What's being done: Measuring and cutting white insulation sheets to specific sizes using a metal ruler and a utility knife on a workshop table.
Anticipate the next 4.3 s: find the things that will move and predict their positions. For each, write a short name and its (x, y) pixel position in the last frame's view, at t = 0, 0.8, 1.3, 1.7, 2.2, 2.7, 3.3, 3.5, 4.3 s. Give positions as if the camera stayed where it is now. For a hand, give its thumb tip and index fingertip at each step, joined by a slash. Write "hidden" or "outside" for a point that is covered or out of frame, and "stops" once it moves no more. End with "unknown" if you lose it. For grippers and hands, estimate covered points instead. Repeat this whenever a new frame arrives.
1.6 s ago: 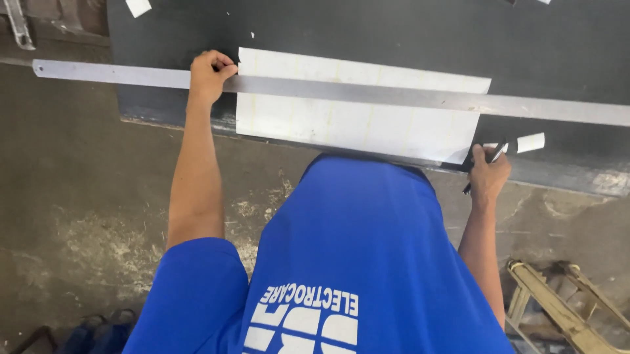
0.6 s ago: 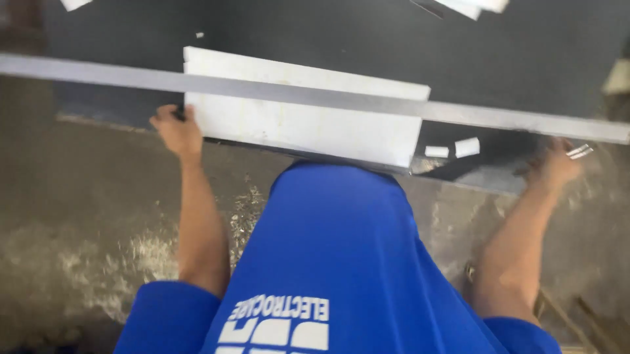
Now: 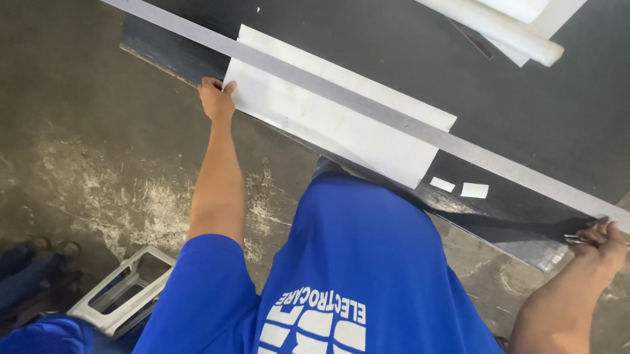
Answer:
long metal ruler: (356, 102) (369, 109) (364, 114) (368, 110) (376, 118) (377, 118) (380, 128) (380, 130) (382, 135)
utility knife: (585, 241) (615, 245) outside (606, 238) (604, 248) (609, 247) (600, 198) (525, 112) (451, 83)
left hand: (232, 81)/(220, 85) (270, 66)/(244, 52) (272, 76)/(251, 58) (279, 69)/(247, 53) (282, 71)/(250, 52) (281, 72)/(250, 52) (288, 71)/(253, 53) (298, 75)/(244, 47) (303, 80)/(250, 56)
right hand: (613, 220)/(611, 221) (623, 237)/(629, 227) outside (621, 220)/(619, 223) (610, 225)/(615, 231) (613, 226)/(616, 226) (604, 179)/(608, 193) (504, 111)/(509, 95) (436, 82)/(439, 78)

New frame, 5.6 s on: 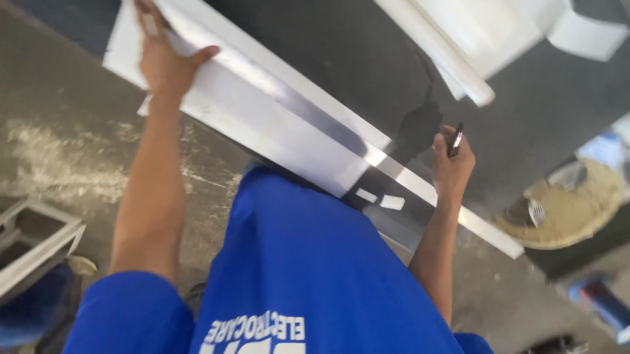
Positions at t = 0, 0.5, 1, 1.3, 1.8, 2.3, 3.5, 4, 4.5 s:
long metal ruler: (315, 115) (313, 113) (315, 115) (314, 113) (316, 113) (310, 113) (295, 101) (290, 96) (302, 100)
utility knife: (456, 142) (471, 251) (473, 236) (474, 236) (476, 235) (498, 257) outside hidden hidden
short white template strip: (145, 107) hidden hidden hidden hidden (121, 102) (184, 111) (188, 112) (191, 110)
left hand: (217, 47)/(147, 5) (215, 50)/outside (215, 51)/outside (215, 52)/outside (214, 49)/outside (209, 39)/outside (240, 59)/(165, 5) (245, 61)/(167, 8) (246, 58)/(196, 34)
right hand: (440, 137)/(441, 130) (487, 242)/(482, 244) (489, 227)/(486, 229) (490, 227)/(486, 228) (492, 227)/(486, 229) (513, 249)/(506, 246) (174, 1)/outside outside/(174, 16) (158, 15)/(148, 22)

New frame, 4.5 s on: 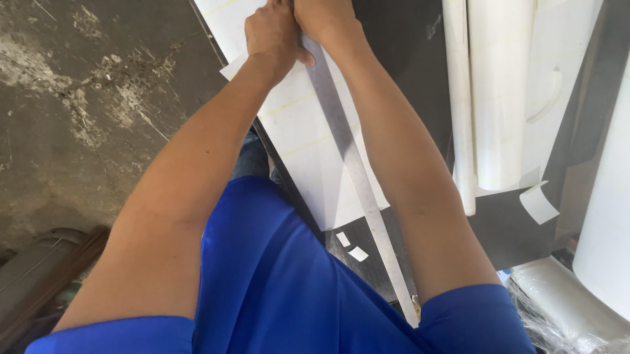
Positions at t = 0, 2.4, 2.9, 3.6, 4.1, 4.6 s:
long metal ruler: (340, 128) hidden (367, 236) (384, 273) (389, 277) (405, 291)
utility knife: hidden (353, 115) (376, 184) (378, 193) (387, 212) (427, 258)
wide white insulation sheet: (300, 113) (300, 113) (300, 113) (300, 113) (300, 113) (326, 145)
right hand: outside (357, 131)/(355, 126) (374, 192)/(380, 197) (381, 201)/(384, 203) (387, 222)/(391, 225) (419, 268)/(434, 262)

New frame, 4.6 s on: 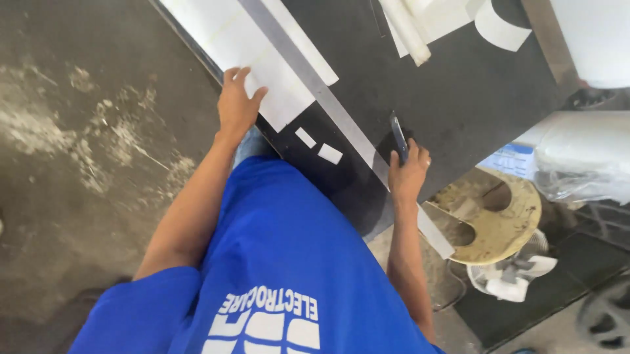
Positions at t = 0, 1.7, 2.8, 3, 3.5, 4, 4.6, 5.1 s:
long metal ruler: (300, 67) (300, 67) (300, 67) (300, 67) (300, 67) (300, 67) (284, 60) (321, 77)
wide white insulation sheet: (246, 44) hidden (241, 41) (255, 44) (240, 41) (227, 46) (218, 42) (230, 41)
short white template strip: hidden hidden (151, 37) (139, 27) (136, 30) (131, 32) (140, 71) (156, 53)
right hand: (395, 153)/(409, 140) (311, 109)/(315, 106) (350, 128)/(351, 133) (351, 135)/(353, 141) (339, 138)/(345, 144) (342, 138)/(346, 145) (436, 242)/(431, 245) (488, 288)/(483, 279)

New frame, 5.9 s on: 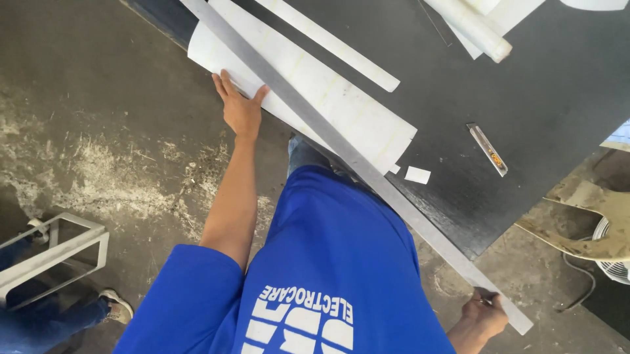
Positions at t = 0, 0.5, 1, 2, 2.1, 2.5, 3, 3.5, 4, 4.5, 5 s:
long metal ruler: (315, 120) (326, 115) (341, 118) (347, 117) (348, 116) (355, 118) (357, 119) (322, 86) (314, 86) (322, 95) (339, 108)
utility knife: (486, 148) (486, 148) (486, 148) (486, 148) (486, 148) (479, 149) (381, 74) (245, 12) (265, 31) (284, 49) (302, 65)
wide white insulation sheet: (305, 87) (300, 96) (298, 96) (303, 105) stops
short white template strip: hidden hidden hidden (230, 134) (230, 133) (229, 128) (244, 127) (267, 127) (271, 129) (270, 124) (268, 122)
left hand: (269, 85)/(221, 71) (265, 89)/(221, 69) (278, 85)/(246, 61) (287, 83)/(244, 57) (289, 84)/(246, 57) (296, 84)/(248, 54) (301, 88)/(245, 51) (308, 90)/(256, 52) (308, 89)/(258, 52) (308, 87)/(260, 51) (309, 83)/(279, 73)
right hand: (497, 296)/(503, 296) (515, 282)/(514, 284) (526, 264)/(523, 265) (542, 233)/(549, 233) (518, 196)/(528, 193) (473, 166)/(487, 160) (388, 89)/(382, 74) (249, 14)/(240, 7) (248, 18)/(247, 23) (263, 36)/(250, 35) (312, 74)/(309, 72)

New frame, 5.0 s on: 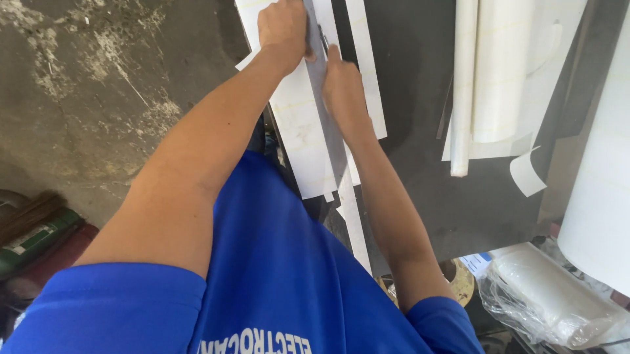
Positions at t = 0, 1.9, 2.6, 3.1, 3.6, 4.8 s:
long metal ruler: (330, 123) (344, 154) (333, 97) (346, 86) (339, 74) (339, 74)
utility knife: (325, 43) (395, 219) stops
wide white insulation sheet: (300, 108) (300, 108) (289, 104) (183, 210) (221, 229) (145, 93)
long white insulation strip: (363, 49) (363, 49) (363, 49) (363, 49) (363, 49) outside
long white insulation strip: hidden (353, 239) (353, 239) (353, 239) (353, 239) outside
short white template strip: (245, 62) hidden (259, 193) (221, 215) (169, 245) (100, 148)
left hand: (314, 60)/(294, 23) (310, 105)/(290, 76) (286, 156)/(281, 153) (185, 203)/(182, 200) (218, 207)/(210, 208) (127, 81)/(101, 93)
right hand: (329, 67)/(327, 60) (388, 232)/(399, 220) (377, 290)/(377, 287) (405, 292)/(415, 287) (275, 234)/(258, 217) (358, 101)/(367, 84)

